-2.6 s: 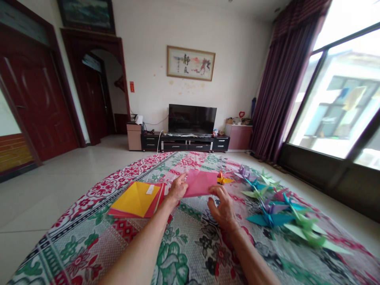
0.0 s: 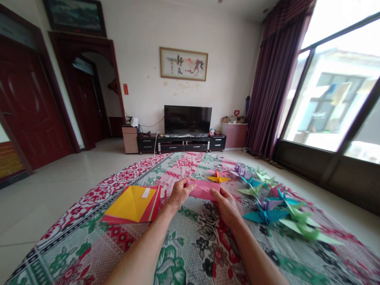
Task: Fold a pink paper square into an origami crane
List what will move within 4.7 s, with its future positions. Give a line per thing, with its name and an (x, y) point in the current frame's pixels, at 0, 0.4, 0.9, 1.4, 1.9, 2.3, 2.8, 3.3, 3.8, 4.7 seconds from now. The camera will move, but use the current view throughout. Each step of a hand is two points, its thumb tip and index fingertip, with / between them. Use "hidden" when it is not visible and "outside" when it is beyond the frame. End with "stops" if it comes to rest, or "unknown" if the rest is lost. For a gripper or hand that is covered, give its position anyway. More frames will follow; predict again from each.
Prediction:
pink paper square: (204, 190) (204, 191) (204, 191) (202, 191) (202, 191) (202, 191) (202, 191) (202, 191) (202, 201) (200, 201)
left hand: (196, 185)/(196, 180) (196, 185)/(192, 174) (194, 183)/(194, 183) (192, 183)/(192, 182) (192, 184)/(191, 183) (193, 185)/(192, 182) (192, 184)/(192, 183) (192, 184)/(192, 184) (190, 192)/(192, 195) (191, 195)/(188, 186)
right hand: (214, 189)/(210, 185) (214, 189)/(210, 188) (213, 190)/(210, 188) (215, 189)/(211, 187) (216, 189)/(212, 186) (215, 189)/(212, 186) (216, 189)/(212, 186) (216, 190)/(212, 189) (218, 199)/(215, 199) (213, 198)/(211, 199)

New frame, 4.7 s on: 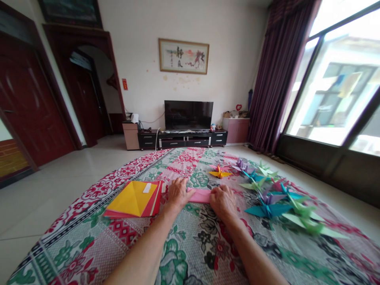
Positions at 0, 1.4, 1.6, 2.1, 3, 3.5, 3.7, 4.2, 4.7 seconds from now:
pink paper square: (201, 196) (199, 196) (200, 196) (200, 195) (199, 196) (203, 196) (203, 197) (205, 185) (203, 188)
left hand: (193, 190)/(189, 181) (190, 193)/(188, 191) (189, 192)/(188, 190) (198, 196)/(189, 188) (188, 203)/(189, 192) (188, 203)/(189, 192) (186, 203)/(189, 192) (195, 182)/(197, 179) (196, 187)/(198, 179)
right hand: (214, 193)/(212, 193) (211, 194)/(213, 194) (211, 193)/(212, 194) (212, 194)/(213, 193) (204, 199)/(213, 193) (219, 200)/(219, 195) (217, 199)/(218, 197) (217, 185)/(215, 186) (218, 182)/(217, 182)

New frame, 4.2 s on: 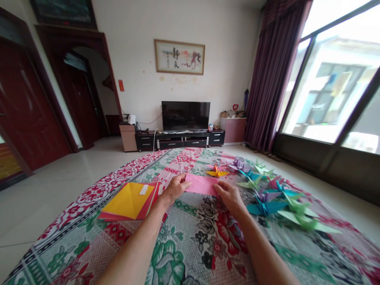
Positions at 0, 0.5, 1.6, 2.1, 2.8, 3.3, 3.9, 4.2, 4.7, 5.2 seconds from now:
pink paper square: (202, 184) (200, 188) (192, 179) (203, 182) (203, 195) (203, 194) (202, 193) (202, 192) (201, 188) (202, 185)
left hand: (192, 182)/(194, 179) (193, 188)/(195, 179) (186, 172)/(185, 173) (189, 179)/(191, 178) (192, 198)/(194, 200) (191, 196)/(187, 199) (190, 191)/(192, 182) (189, 192)/(189, 188) (192, 188)/(189, 184) (194, 183)/(193, 186)
right hand: (214, 184)/(212, 185) (215, 182)/(213, 181) (208, 184)/(210, 173) (212, 185)/(210, 177) (214, 200)/(213, 204) (216, 195)/(219, 203) (216, 193)/(217, 189) (216, 193)/(215, 189) (214, 187)/(211, 182) (212, 183)/(212, 177)

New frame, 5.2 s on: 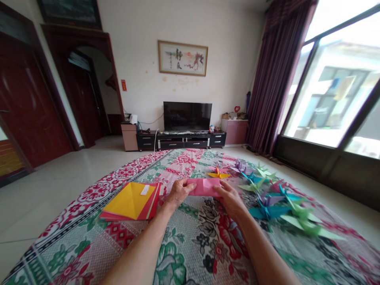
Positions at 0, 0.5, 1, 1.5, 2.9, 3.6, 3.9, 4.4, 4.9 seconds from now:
pink paper square: (204, 187) (203, 186) (204, 187) (205, 187) (203, 195) (203, 197) (202, 196) (201, 195) (205, 196)
left hand: (195, 185)/(194, 187) (194, 182)/(192, 188) (193, 181)/(192, 187) (193, 181)/(191, 188) (191, 188)/(191, 194) (192, 189)/(192, 183) (194, 189)/(194, 194) (197, 194)/(194, 192) (198, 195)/(194, 192)
right hand: (214, 185)/(214, 179) (215, 185)/(213, 182) (218, 184)/(213, 182) (218, 184)/(214, 183) (215, 194)/(213, 187) (216, 194)/(214, 181) (211, 194)/(207, 196) (207, 198)/(208, 195) (218, 199)/(212, 200)

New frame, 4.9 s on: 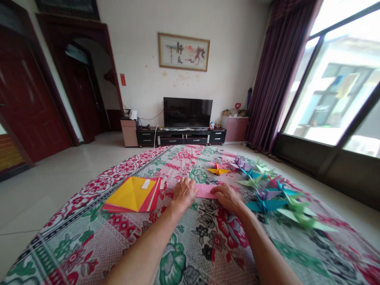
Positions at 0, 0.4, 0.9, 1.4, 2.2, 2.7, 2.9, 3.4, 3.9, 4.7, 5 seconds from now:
pink paper square: (204, 191) (203, 190) (200, 190) (201, 190) (203, 183) (205, 177) (207, 175) (208, 172) (206, 170) (206, 172) (207, 175)
left hand: (197, 189)/(194, 187) (204, 194)/(195, 187) (188, 195)/(187, 184) (184, 190)/(191, 185) (192, 173)/(192, 177) (198, 183)/(194, 169) (196, 177)/(195, 167) (201, 177)/(200, 178) (199, 175)/(198, 176) (198, 176)/(198, 175) (197, 179)/(200, 181)
right hand: (217, 193)/(211, 194) (209, 193)/(212, 192) (210, 193)/(212, 193) (209, 194)/(212, 184) (218, 179)/(218, 180) (219, 178)/(221, 176) (218, 178)/(220, 176) (221, 175)/(224, 175) (214, 177)/(215, 176) (213, 179)/(212, 178) (212, 180)/(211, 182)

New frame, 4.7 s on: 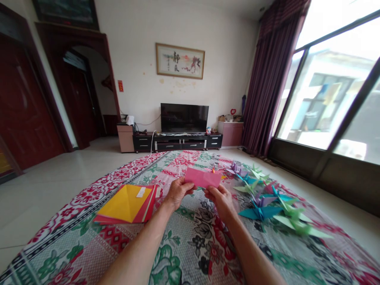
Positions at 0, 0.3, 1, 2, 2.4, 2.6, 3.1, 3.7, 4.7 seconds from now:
pink paper square: (202, 179) (203, 182) (202, 184) (204, 189) (202, 191) (202, 191) (201, 189) (201, 189) (201, 183)
left hand: (195, 184)/(194, 182) (194, 187)/(196, 188) (191, 190)/(197, 191) (191, 190)/(201, 178) (193, 190)/(202, 177) (193, 191)/(201, 177) (191, 187)/(196, 173) (193, 187)/(196, 186) (192, 184)/(190, 177)
right hand: (209, 186)/(208, 185) (208, 188)/(207, 189) (210, 193)/(209, 197) (211, 196)/(204, 196) (209, 197)/(203, 199) (210, 195)/(204, 183) (206, 188)/(206, 186) (205, 187)/(204, 188) (206, 186)/(211, 180)

